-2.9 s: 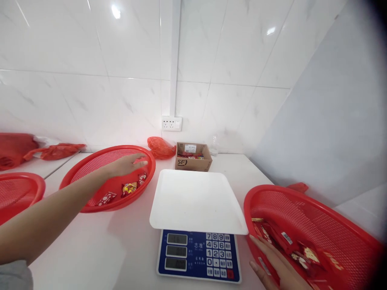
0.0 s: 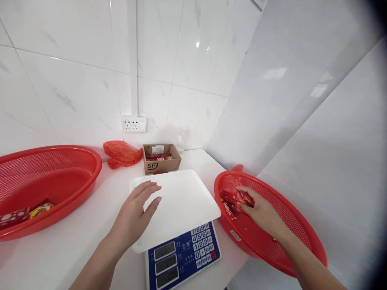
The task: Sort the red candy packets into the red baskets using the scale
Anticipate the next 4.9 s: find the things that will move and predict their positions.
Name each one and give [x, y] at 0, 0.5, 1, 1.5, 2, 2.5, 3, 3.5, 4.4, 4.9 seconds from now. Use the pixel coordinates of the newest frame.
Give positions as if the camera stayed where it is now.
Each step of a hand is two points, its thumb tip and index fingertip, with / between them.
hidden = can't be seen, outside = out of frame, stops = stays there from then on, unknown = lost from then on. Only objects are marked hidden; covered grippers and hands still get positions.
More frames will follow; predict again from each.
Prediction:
red packet with gold lettering: [244, 199] [171, 204] [167, 201] [164, 195] [170, 198] [168, 206] [168, 207] [167, 211] [165, 209] [171, 203]
red packet with black and white lettering: [247, 199] [182, 195] [188, 196] [204, 194] [198, 197] [190, 203] [192, 203] [192, 204] [188, 201] [196, 198]
left hand: [158, 196]/[161, 188] [178, 216]/[176, 191] [169, 201]/[167, 190] [158, 195]/[156, 199] [166, 197]/[162, 199] [170, 201]/[168, 201] [169, 199]/[167, 200] [166, 198]/[166, 205] [165, 195]/[165, 200] [171, 201]/[174, 199]
right hand: [239, 201]/[234, 189] [177, 196]/[174, 187] [175, 196]/[174, 194] [193, 186]/[193, 189] [190, 192]/[185, 188] [174, 205]/[178, 197] [176, 202]/[179, 195] [175, 202]/[179, 198] [172, 203]/[176, 196] [180, 196]/[182, 190]

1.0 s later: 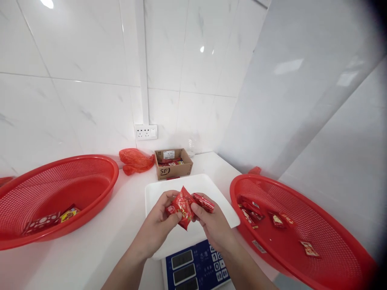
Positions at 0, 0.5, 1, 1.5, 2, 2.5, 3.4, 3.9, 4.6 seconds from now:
red packet with gold lettering: [183, 207] [180, 201] [186, 205] [184, 213] [185, 214] [183, 217] [181, 216] [187, 209] [185, 199]
red packet with black and white lettering: [204, 202] [221, 200] [215, 203] [207, 209] [209, 210] [208, 211] [204, 207] [212, 204] [208, 210]
left hand: [185, 208]/[182, 196] [174, 201]/[172, 205] [182, 203]/[178, 205] [186, 207]/[184, 208] [185, 206]/[183, 206] [182, 204]/[182, 211] [180, 201]/[180, 207] [188, 207]/[190, 205] [191, 211]/[191, 221]
right hand: [191, 202]/[189, 200] [208, 192]/[208, 195] [206, 199]/[200, 194] [190, 212]/[194, 203] [192, 208]/[195, 201] [191, 209]/[195, 204] [188, 209]/[191, 202] [196, 202]/[198, 196] [190, 210]/[190, 208]

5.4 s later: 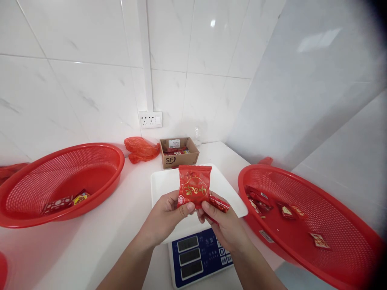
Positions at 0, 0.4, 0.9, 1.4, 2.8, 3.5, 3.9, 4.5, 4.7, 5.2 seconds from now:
red packet with gold lettering: [194, 186] [189, 193] [194, 197] [195, 197] [195, 199] [190, 194] [186, 192] [188, 189] stops
left hand: [197, 202]/[200, 209] [190, 194]/[192, 192] [190, 197]/[187, 201] [192, 197]/[191, 200] [199, 202]/[202, 198] [198, 203]/[201, 198] [194, 198]/[198, 201] [197, 202]/[205, 204] [198, 204]/[204, 205] [199, 204]/[202, 212]
right hand: [201, 201]/[200, 206] [199, 203]/[195, 199] [199, 202]/[198, 199] [203, 195]/[201, 198] [201, 193]/[197, 193] [197, 200]/[197, 202] [195, 199]/[193, 199] [199, 198]/[200, 208] stops

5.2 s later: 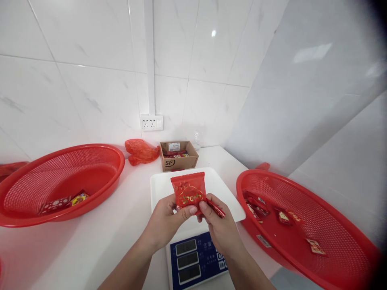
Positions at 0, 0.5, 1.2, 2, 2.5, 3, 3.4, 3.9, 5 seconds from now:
red packet with gold lettering: [189, 191] [191, 190] [197, 187] [196, 188] [187, 194] [189, 195] [193, 191] [180, 189] [183, 200]
red packet with black and white lettering: [215, 209] [216, 206] [217, 207] [216, 208] [213, 209] [214, 210] [220, 208] [200, 222] [213, 210]
left hand: [199, 206]/[202, 213] [202, 215]/[202, 210] [192, 203]/[185, 206] [191, 201]/[184, 210] [195, 202]/[205, 211] [198, 208]/[205, 212] [200, 211]/[198, 202] [185, 193]/[189, 203] [193, 197]/[192, 211]
right hand: [199, 201]/[199, 210] [202, 198]/[201, 208] [207, 193]/[204, 199] [206, 195]/[203, 205] [199, 201]/[198, 210] [199, 202]/[197, 210] [205, 198]/[203, 207] [186, 216]/[188, 210] [194, 208]/[198, 205]

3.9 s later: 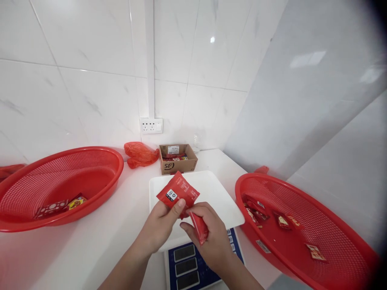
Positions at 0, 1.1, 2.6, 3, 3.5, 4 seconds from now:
red packet with gold lettering: [178, 193] [182, 204] [181, 197] [183, 203] [184, 199] [182, 200]
red packet with black and white lettering: [199, 226] [212, 214] [209, 228] [210, 213] [214, 215] [211, 211]
left hand: [184, 197]/[188, 207] [191, 201]/[191, 215] [176, 189]/[172, 178] [179, 194]/[181, 182] [193, 214]/[177, 178] [182, 205]/[182, 186]
right hand: [184, 221]/[186, 215] [193, 212]/[197, 209] [199, 217]/[196, 217] [193, 210]/[199, 206] [194, 210]/[195, 201] [214, 197]/[202, 188]

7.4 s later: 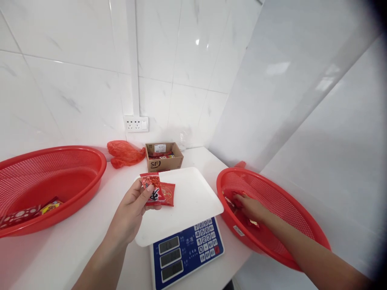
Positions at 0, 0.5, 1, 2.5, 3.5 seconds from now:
red packet with black and white lettering: [152, 188] [153, 188] [152, 187] [151, 187] [192, 199]
red packet with yellow lettering: hidden hidden [245, 194] [192, 186] [267, 210]
left hand: [155, 183]/[156, 184] [155, 184]/[157, 184] [153, 183]/[156, 183] [154, 183]/[156, 182] [184, 195]/[192, 190]

